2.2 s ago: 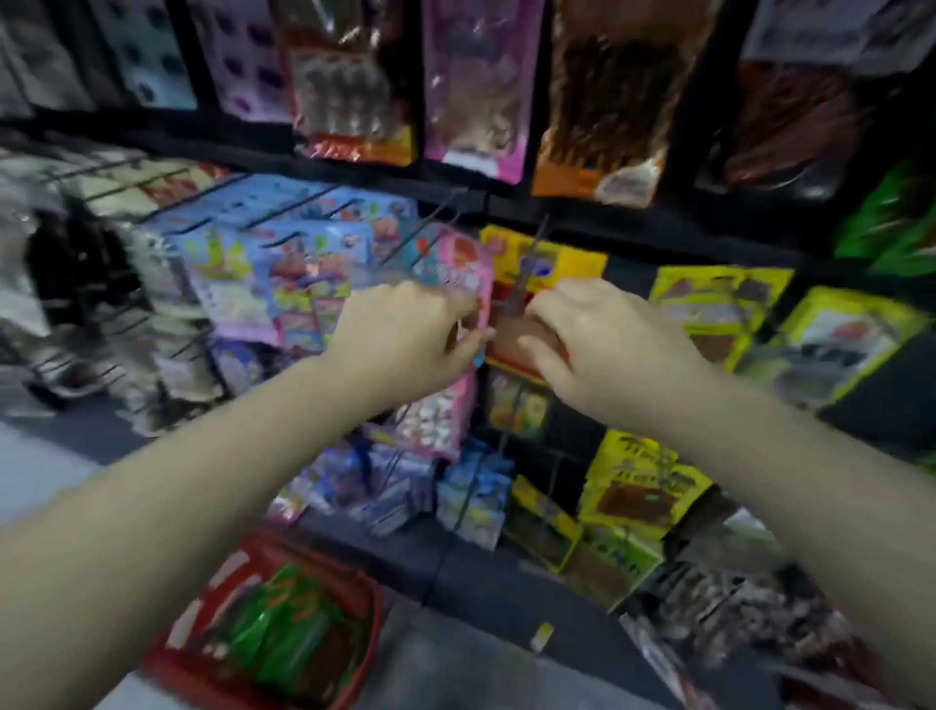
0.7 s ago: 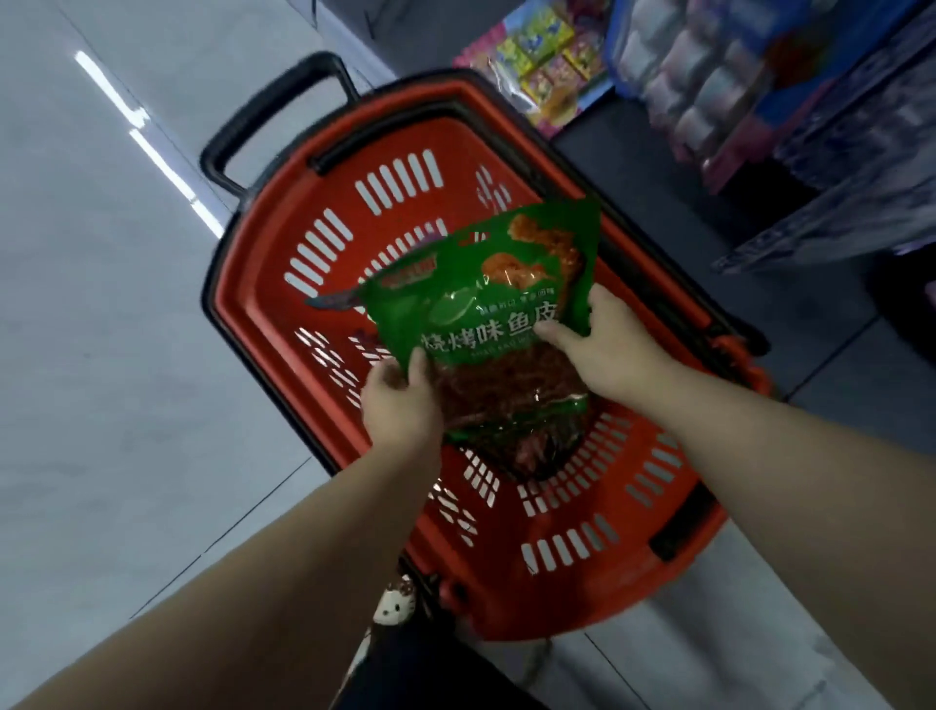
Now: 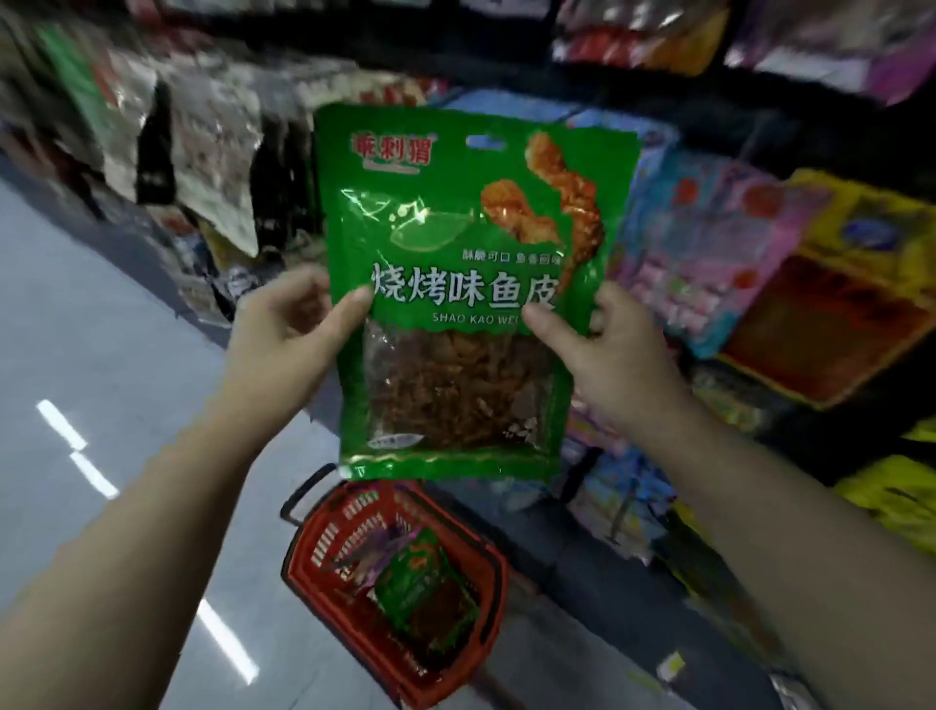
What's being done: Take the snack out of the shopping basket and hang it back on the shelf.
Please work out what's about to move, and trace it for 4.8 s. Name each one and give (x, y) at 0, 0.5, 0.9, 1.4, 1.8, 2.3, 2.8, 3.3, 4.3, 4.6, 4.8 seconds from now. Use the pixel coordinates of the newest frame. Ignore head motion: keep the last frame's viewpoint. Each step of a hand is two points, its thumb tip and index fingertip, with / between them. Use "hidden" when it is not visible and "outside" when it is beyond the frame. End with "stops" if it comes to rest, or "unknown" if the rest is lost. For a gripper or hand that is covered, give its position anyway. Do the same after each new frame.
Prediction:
green fish skin snack bag: (427, 593) (427, 593) (427, 593) (427, 593) (427, 593) (427, 593) (427, 593) (427, 593) (389, 545) (379, 487) (396, 396)

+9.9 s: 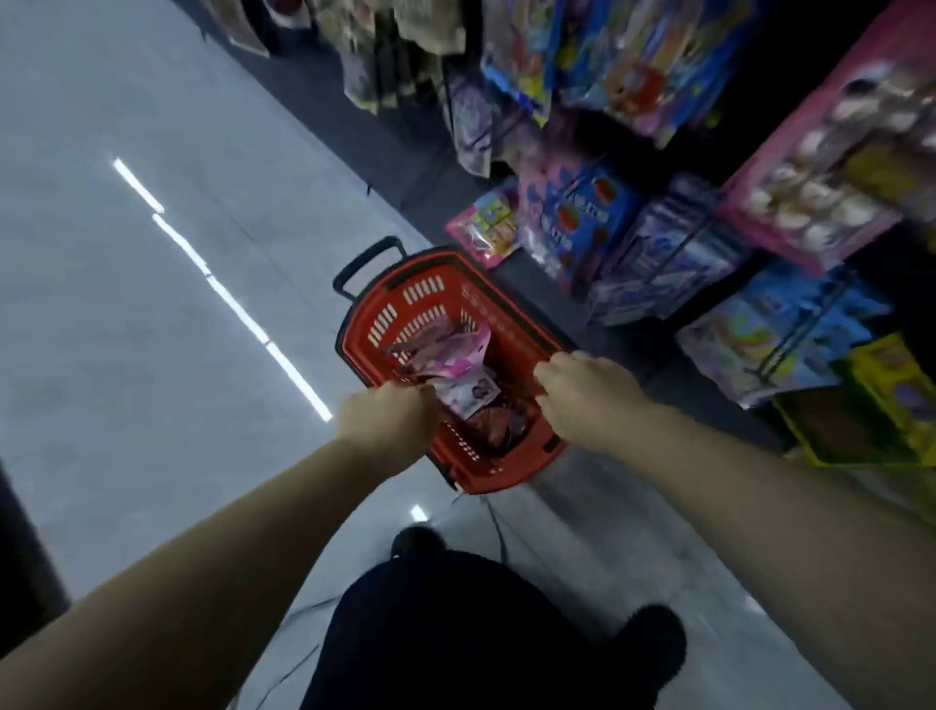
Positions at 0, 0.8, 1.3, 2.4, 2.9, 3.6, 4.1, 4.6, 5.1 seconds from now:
pink and teal strawberry candy bag: (424, 340) (424, 340) (442, 321) (432, 255) hidden hidden hidden hidden hidden
left hand: (438, 399)/(434, 403) (421, 344)/(409, 316) (442, 323)/(445, 326) (384, 220)/(383, 229) unknown
right hand: (538, 384)/(543, 372) (460, 373)/(463, 366) (432, 371)/(451, 350) (473, 250)/(471, 257) unknown

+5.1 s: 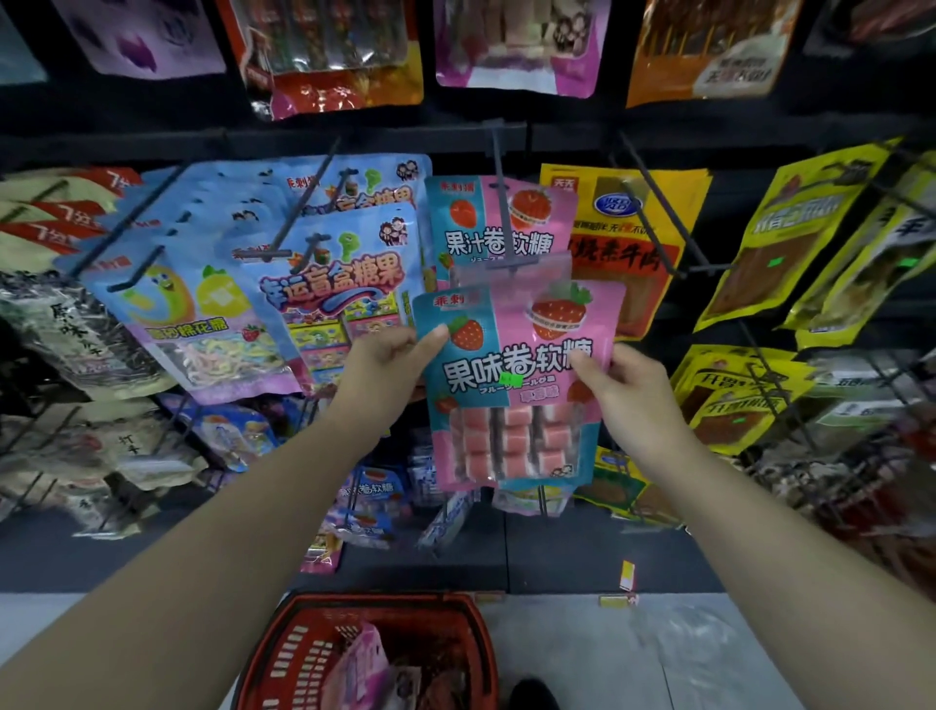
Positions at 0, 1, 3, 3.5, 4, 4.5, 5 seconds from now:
pink and teal strawberry candy bag: (515, 388) (510, 292) hidden hidden hidden (503, 280) (503, 280)
pink Squashies candy bag: (355, 673) (355, 673) (361, 678) (348, 662) (282, 571) (448, 483) (518, 444)
left hand: (447, 320)/(424, 366) (450, 236)/(437, 285) unknown
right hand: (573, 349)/(563, 354) (539, 282)/(545, 289) outside (371, 658)/(373, 661) (323, 555)/(333, 567) (507, 454)/(516, 482) (582, 408)/(578, 425)

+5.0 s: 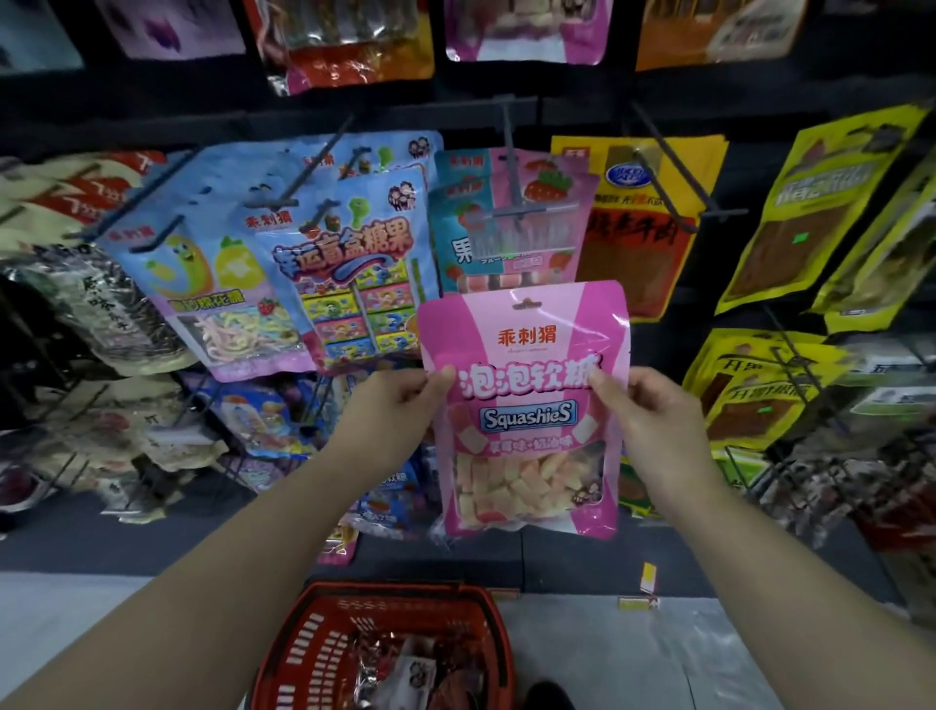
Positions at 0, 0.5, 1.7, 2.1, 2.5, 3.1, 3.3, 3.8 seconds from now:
pink Squashies candy bag: (526, 410) (429, 403) outside outside outside outside outside outside
left hand: (454, 361)/(437, 408) (377, 359)/(357, 417) outside/(381, 128) outside outside outside outside outside
right hand: (592, 369)/(588, 388) (512, 368)/(515, 394) outside/(686, 74) outside outside outside outside outside

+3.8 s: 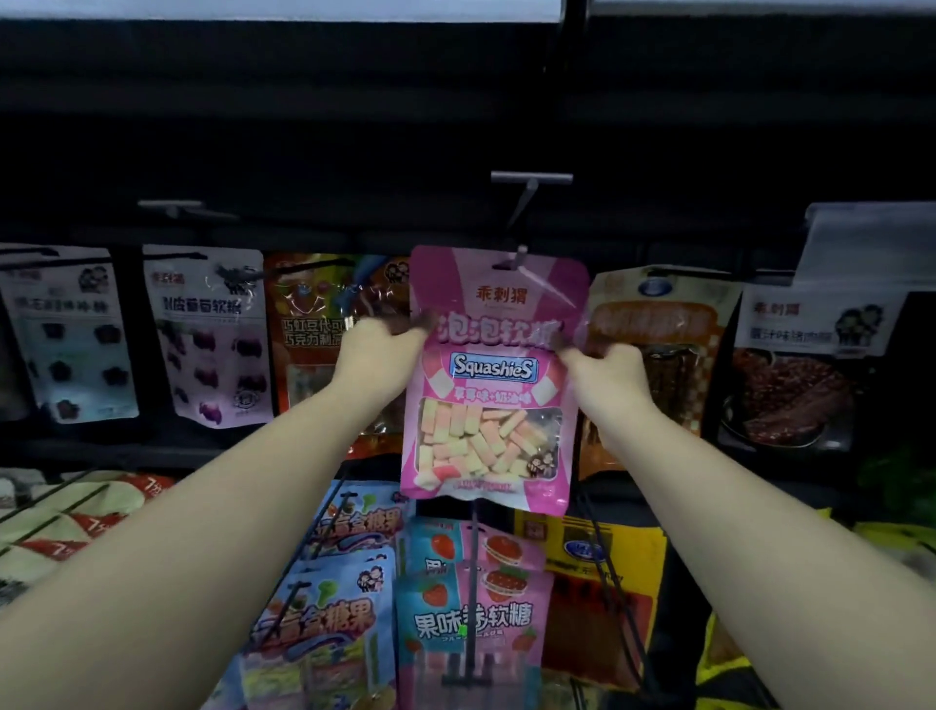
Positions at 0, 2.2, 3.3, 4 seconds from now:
left hand: (433, 308)/(433, 334) outside outside (222, 658)/(218, 691)
right hand: (553, 338)/(556, 350) outside outside (614, 707)/outside

